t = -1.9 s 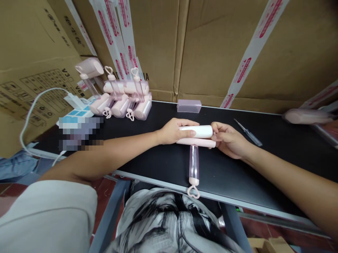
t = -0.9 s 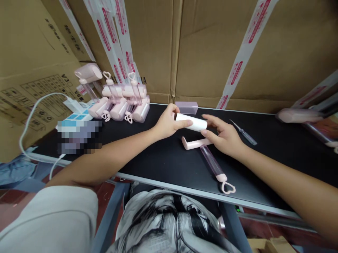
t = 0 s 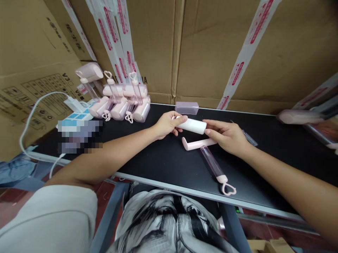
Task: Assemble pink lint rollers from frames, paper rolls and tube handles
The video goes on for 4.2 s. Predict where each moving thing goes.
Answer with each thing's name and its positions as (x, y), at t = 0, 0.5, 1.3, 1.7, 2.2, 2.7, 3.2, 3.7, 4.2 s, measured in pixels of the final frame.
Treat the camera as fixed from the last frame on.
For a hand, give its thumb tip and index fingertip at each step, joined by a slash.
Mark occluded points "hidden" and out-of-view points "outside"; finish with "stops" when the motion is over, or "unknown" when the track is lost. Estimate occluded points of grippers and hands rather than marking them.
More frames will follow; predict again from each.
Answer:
white paper roll: (192, 126) (188, 124) (186, 131) (186, 131) (186, 131) (186, 131) (186, 131) (186, 131) (190, 132)
round pink end plug: hidden hidden hidden hidden (171, 115) (175, 99) stops
round pink end plug: hidden (205, 127) (209, 126) (198, 112) hidden hidden hidden (186, 101) (187, 100)
translucent pink roller cover: (187, 108) (187, 108) (187, 108) (183, 107) (179, 107) stops
left hand: (191, 116)/(182, 119) (188, 112)/(179, 119) (192, 119)/(188, 109) (196, 110)/(194, 111) (171, 115)/(166, 116) (172, 113)/(167, 107) (166, 121)/(170, 115) (178, 103)/(178, 101) (188, 122)/(188, 113)
right hand: (204, 131)/(200, 123) (207, 128)/(202, 122) (207, 121)/(209, 119) (192, 108)/(195, 109) (185, 110)/(183, 103) (184, 109)/(183, 102) (173, 121)/(176, 119) (187, 101)/(187, 101) (187, 102)/(189, 99)

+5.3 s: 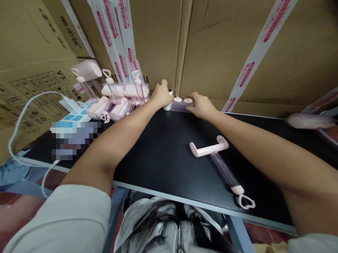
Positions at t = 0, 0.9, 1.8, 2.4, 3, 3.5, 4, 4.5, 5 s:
pink roller frame: (209, 149) (192, 122) (176, 139) (179, 143) (177, 141) (181, 136) (178, 146) (182, 149) (183, 148)
clear pink tube handle: (224, 169) (209, 133) (203, 140) (202, 146) (196, 141) (198, 134) hidden hidden hidden
pink heart-loop cap: (243, 197) (230, 144) hidden hidden (178, 96) stops
small screwdriver: hidden hidden (252, 140) (252, 140) (252, 140) (252, 140) (220, 139) (206, 153) (205, 154)
left hand: (172, 98)/(167, 85) (195, 129)/(185, 132) (200, 140)/(186, 136) (198, 146)/(188, 143) (197, 135)/(187, 138) (198, 131)/(193, 131) (189, 119)/(194, 134) (193, 126)/(195, 135) (195, 130)/(181, 146)
right hand: (188, 109)/(190, 98) (220, 131)/(220, 132) (216, 97)/(222, 103) (178, 99)/(179, 97) (179, 90)/(182, 87) (242, 123)/(250, 122) (224, 144)/(222, 146) (211, 157)/(202, 160) (209, 156)/(202, 162)

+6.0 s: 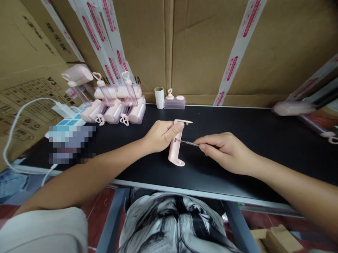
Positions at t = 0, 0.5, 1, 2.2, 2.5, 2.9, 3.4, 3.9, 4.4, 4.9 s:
pink roller frame: (175, 143) (176, 143) (175, 143) (206, 124) (204, 125) (203, 126) (201, 127) (204, 140) (194, 137) (182, 111)
small screwdriver: (196, 145) (196, 146) (195, 146) (217, 123) (215, 122) (215, 123) (213, 124) (207, 132) (212, 125) (217, 121)
left hand: (185, 122)/(175, 139) (187, 127)/(187, 130) (187, 121)/(181, 131) (159, 98)/(157, 92) (158, 97)/(157, 90) (160, 96)/(157, 89) (157, 101)/(153, 84) (190, 151)/(200, 146) (187, 137)/(184, 135) (178, 114)/(176, 113)
right hand: (200, 146)/(193, 151) (198, 147)/(192, 151) (197, 147)/(191, 151) (199, 138)/(209, 131) (199, 138)/(207, 132) (198, 139)/(206, 134) (198, 139)/(204, 135) (203, 145)/(201, 143) (201, 135)/(202, 133) (203, 130)/(204, 129)

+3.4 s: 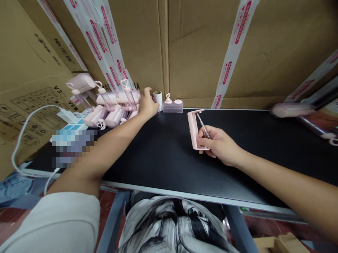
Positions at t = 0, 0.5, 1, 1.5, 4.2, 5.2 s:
pink roller frame: (194, 131) (196, 144) (189, 141) (179, 115) (167, 114) (167, 114)
small screwdriver: (204, 128) (197, 136) (203, 129) (206, 125) (223, 137) (223, 137)
pink roller frame: (292, 111) (292, 111) (292, 111) (292, 111) (224, 105) (199, 155)
clear pink tube handle: (313, 126) (313, 126) (313, 126) (313, 126) (241, 109) (209, 151)
translucent pink roller cover: hidden hidden hidden hidden (223, 99) (210, 101)
left hand: (156, 105)/(151, 90) (187, 154)/(196, 149) (184, 140)/(182, 138) (176, 118)/(174, 117) (175, 136)/(178, 120) (207, 110)/(213, 95)
right hand: (194, 142)/(200, 138) (199, 148)/(197, 146) (197, 138)/(198, 136) (199, 133)/(200, 132) (233, 116)/(234, 109) (209, 158)/(203, 152)

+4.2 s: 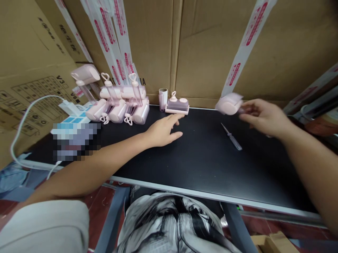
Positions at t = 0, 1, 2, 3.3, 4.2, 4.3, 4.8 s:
pink roller frame: (230, 105) (208, 153) (198, 130) (165, 124) (170, 131) stops
clear pink tube handle: (247, 111) (218, 149) (212, 145) (184, 124) (189, 133) stops
white paper roll: hidden (195, 149) (190, 124) (156, 124) (163, 131) stops
pink heart-loop cap: hidden hidden (231, 162) hidden (209, 102) (208, 101) (207, 100)
translucent pink roller cover: (229, 100) (217, 101) (200, 107) stops
left hand: (180, 134)/(184, 118) (214, 109)/(221, 95) (201, 123)/(197, 117) (175, 123)/(167, 119) (180, 130)/(170, 123) stops
right hand: (238, 117)/(240, 110) (216, 157)/(209, 151) (205, 140)/(208, 129) unknown

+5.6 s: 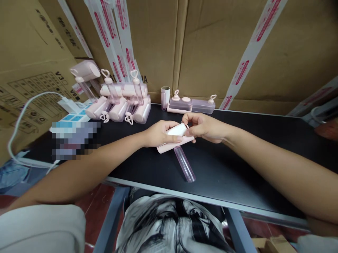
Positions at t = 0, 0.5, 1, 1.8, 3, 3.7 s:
clear pink tube handle: (185, 164) (189, 161) (190, 157) stops
white paper roll: (175, 132) (175, 124) (173, 119) (167, 116) (162, 96) (172, 112)
round pink end plug: hidden hidden hidden (211, 106) hidden (195, 100)
left hand: (186, 141)/(183, 134) (185, 128)/(180, 123) (179, 124)/(179, 116) (171, 123)/(165, 111) (159, 96)/(161, 95) (171, 105)/(163, 102)
right hand: (184, 136)/(187, 127) (189, 132)/(189, 126) (180, 123)/(178, 114) (206, 109)/(208, 108) (168, 105)/(172, 105) (183, 126)/(178, 108)

